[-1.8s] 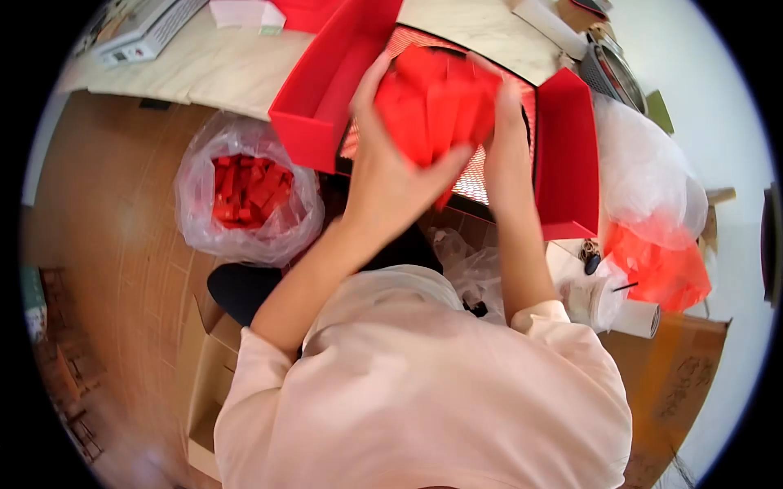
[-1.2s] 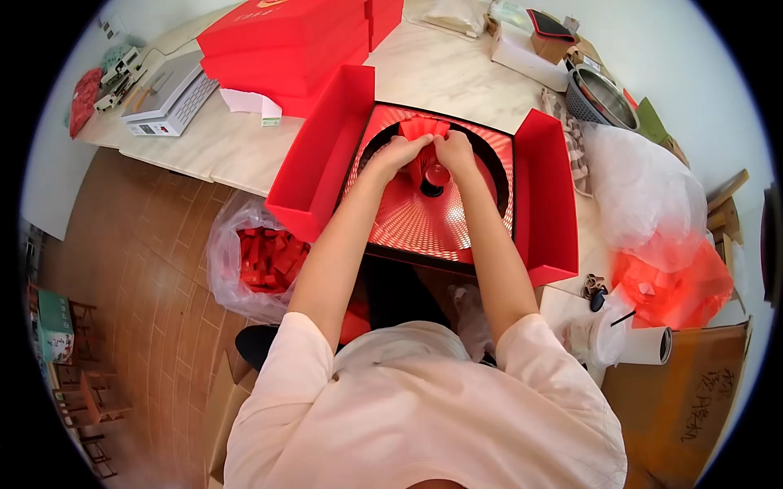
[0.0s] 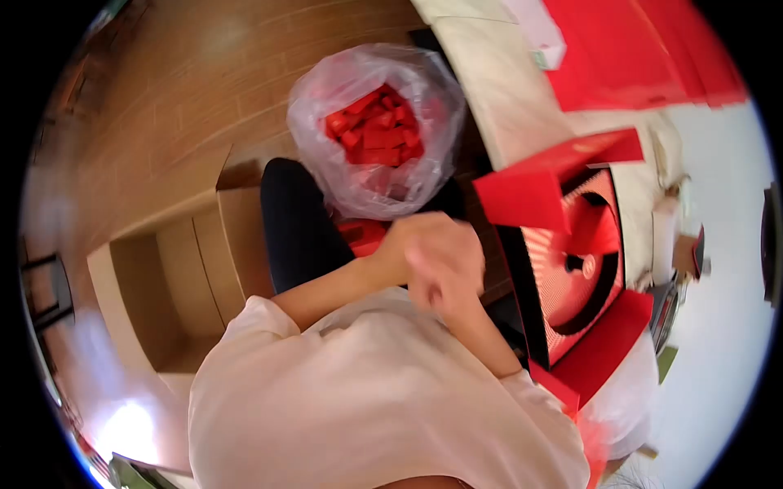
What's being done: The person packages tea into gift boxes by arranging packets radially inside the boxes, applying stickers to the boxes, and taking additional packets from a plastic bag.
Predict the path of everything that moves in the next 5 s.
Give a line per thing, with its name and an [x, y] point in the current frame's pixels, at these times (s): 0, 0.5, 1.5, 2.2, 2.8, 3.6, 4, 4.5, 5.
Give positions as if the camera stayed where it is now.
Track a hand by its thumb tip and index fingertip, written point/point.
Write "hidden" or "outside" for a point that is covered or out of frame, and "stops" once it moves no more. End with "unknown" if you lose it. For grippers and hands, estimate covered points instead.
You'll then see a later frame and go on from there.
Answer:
bunch of red tea packets: hidden [350, 138] [316, 161] [320, 151] [321, 148] [325, 150] [384, 148] [456, 248] [621, 333]
left hand: [452, 262]/[459, 246] [351, 146]/[353, 136] [325, 149]/[309, 162] [329, 138]/[307, 154] [327, 131]/[313, 149] [332, 138]/[308, 158] [390, 144]/[366, 134] [464, 288]/[414, 192] [584, 350]/[630, 296]
right hand: [423, 250]/[418, 243] [346, 146]/[360, 135] [350, 146]/[352, 145] [346, 146]/[356, 143] [361, 149]/[356, 145] [354, 141]/[369, 138] [404, 153]/[402, 153] [481, 299]/[551, 245] [633, 328]/[651, 344]

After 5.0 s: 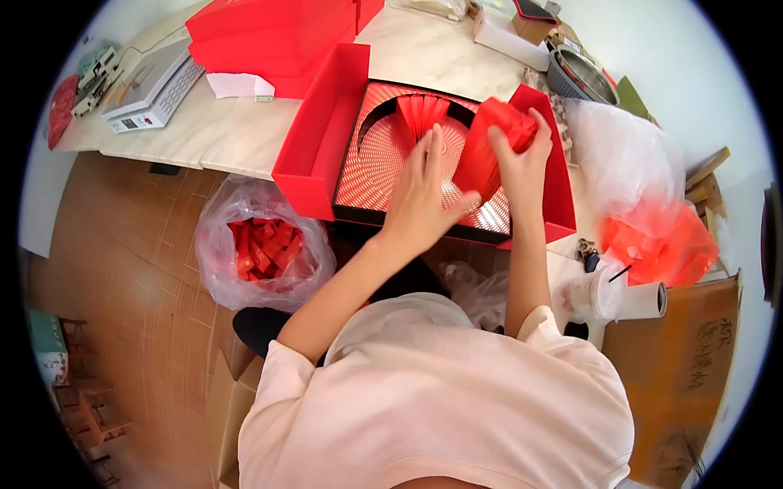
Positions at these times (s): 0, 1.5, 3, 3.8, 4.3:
bunch of red tea packets: [421, 116] [393, 126] [392, 123] [388, 119] [338, 149]
bunch of red tea packets: [493, 147] [437, 119] [432, 119] [424, 115] [355, 131]
left hand: [474, 200]/[432, 129] [378, 151]/[363, 119] [410, 169]/[398, 122] [405, 166]/[399, 122] [370, 223]/[369, 181]
right hand: [489, 131]/[535, 113] [386, 121]/[410, 88] [417, 109]/[416, 95] [418, 90]/[427, 91] [337, 255]/[344, 260]

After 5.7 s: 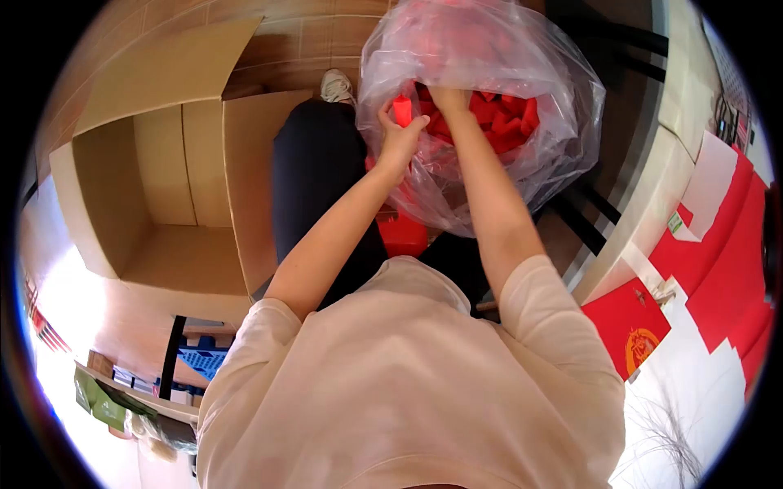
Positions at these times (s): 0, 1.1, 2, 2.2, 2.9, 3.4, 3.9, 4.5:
bunch of red tea packets: [401, 112] [438, 156] [424, 126] [420, 124] [455, 148] [493, 383] [536, 466] [568, 391]
left hand: [426, 117]/[390, 104] [465, 164]/[433, 133] [441, 122]/[403, 111] [436, 118]/[392, 105] [471, 143]/[461, 124] [471, 387]/[501, 289] [514, 462]/[575, 431] [568, 371]/[589, 363]
right hand: [430, 65]/[446, 49] [459, 111]/[449, 123] [463, 172]/[458, 158] [462, 114]/[473, 93] [484, 200]/[484, 197] [486, 389]/[514, 400] [515, 449]/[546, 455] [549, 386]/[575, 384]

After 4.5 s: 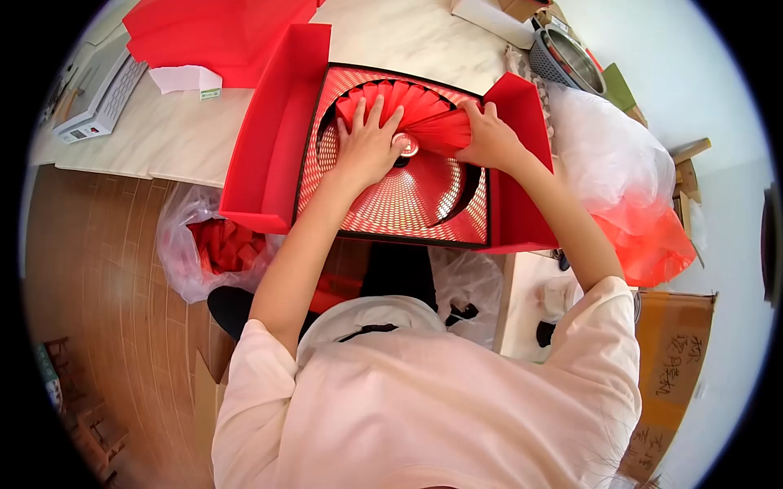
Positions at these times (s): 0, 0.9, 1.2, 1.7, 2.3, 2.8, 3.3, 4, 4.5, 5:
bunch of red tea packets: hidden hidden hidden hidden [234, 244] [220, 279] [218, 275] [216, 285] [222, 275] [221, 271]
left hand: [405, 141]/[397, 106] [412, 144]/[406, 106] [368, 289]/[368, 257] [215, 314]/[215, 308] [214, 271]/[223, 271] [216, 270]/[219, 284] [212, 266]/[219, 282] [205, 272]/[217, 289] [215, 267]/[224, 286] [210, 264]/[223, 276]
right hand: [459, 155]/[464, 106] [499, 153]/[524, 100] [317, 341]/[294, 337] [239, 247]/[240, 241] [241, 243]/[241, 246] [236, 254]/[228, 238] [200, 264]/[214, 263] [223, 254]/[225, 248] [241, 229]/[237, 209] [237, 229]/[232, 223]

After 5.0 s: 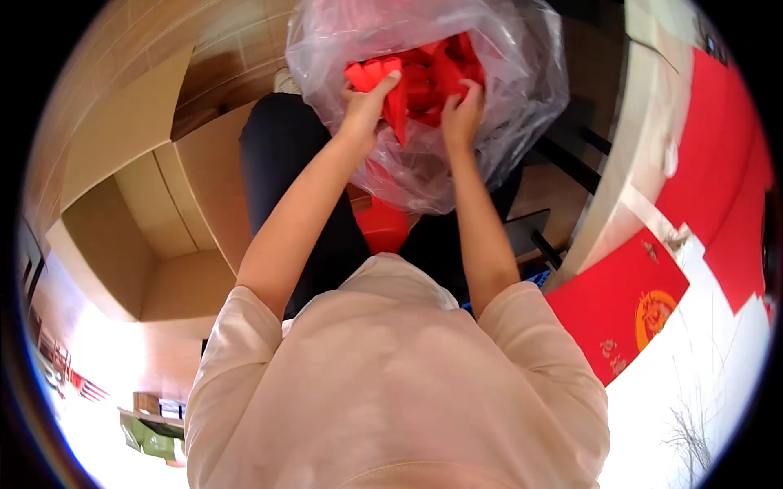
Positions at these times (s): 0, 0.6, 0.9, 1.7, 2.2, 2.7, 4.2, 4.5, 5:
bunch of red tea packets: [380, 86] [445, 288] [467, 355] [425, 388] [534, 432] [564, 362] [567, 372] [560, 361] [564, 403]
left hand: [397, 75]/[361, 77] [456, 261]/[462, 260] [451, 340]/[459, 312] [414, 394]/[427, 334] [557, 431]/[554, 401] [576, 340]/[595, 335] [562, 334]/[585, 346] [563, 337]/[585, 350] [505, 351]/[522, 358]
right hand: [457, 95]/[464, 83] [497, 260]/[495, 257] [478, 368]/[515, 356] [414, 397]/[431, 377] [520, 432]/[550, 428] [556, 360]/[576, 365] [565, 364]/[581, 369] [538, 360]/[563, 358] [493, 379]/[491, 388]

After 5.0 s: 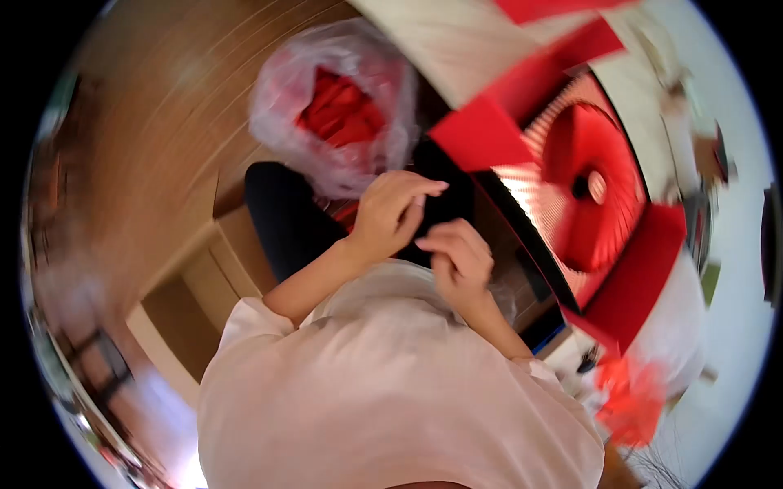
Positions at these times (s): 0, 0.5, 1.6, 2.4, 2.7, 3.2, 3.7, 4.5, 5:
bunch of red tea packets: hidden hidden [302, 137] [304, 137] [302, 135] [301, 136] [308, 133] [353, 213] [403, 300]
left hand: [417, 195]/[437, 186] [293, 161]/[293, 149] [305, 122]/[310, 130] [305, 120]/[303, 138] [299, 116]/[301, 137] [301, 125]/[307, 132] [306, 119]/[304, 137] [352, 212]/[372, 196] [394, 335]/[397, 266]
right hand: [442, 244]/[426, 243] [362, 130]/[359, 124] [372, 109]/[383, 97] [361, 123]/[384, 104] [384, 121]/[407, 109] [346, 130]/[331, 124] [373, 136]/[367, 130] [378, 233]/[379, 221] [413, 328]/[419, 258]

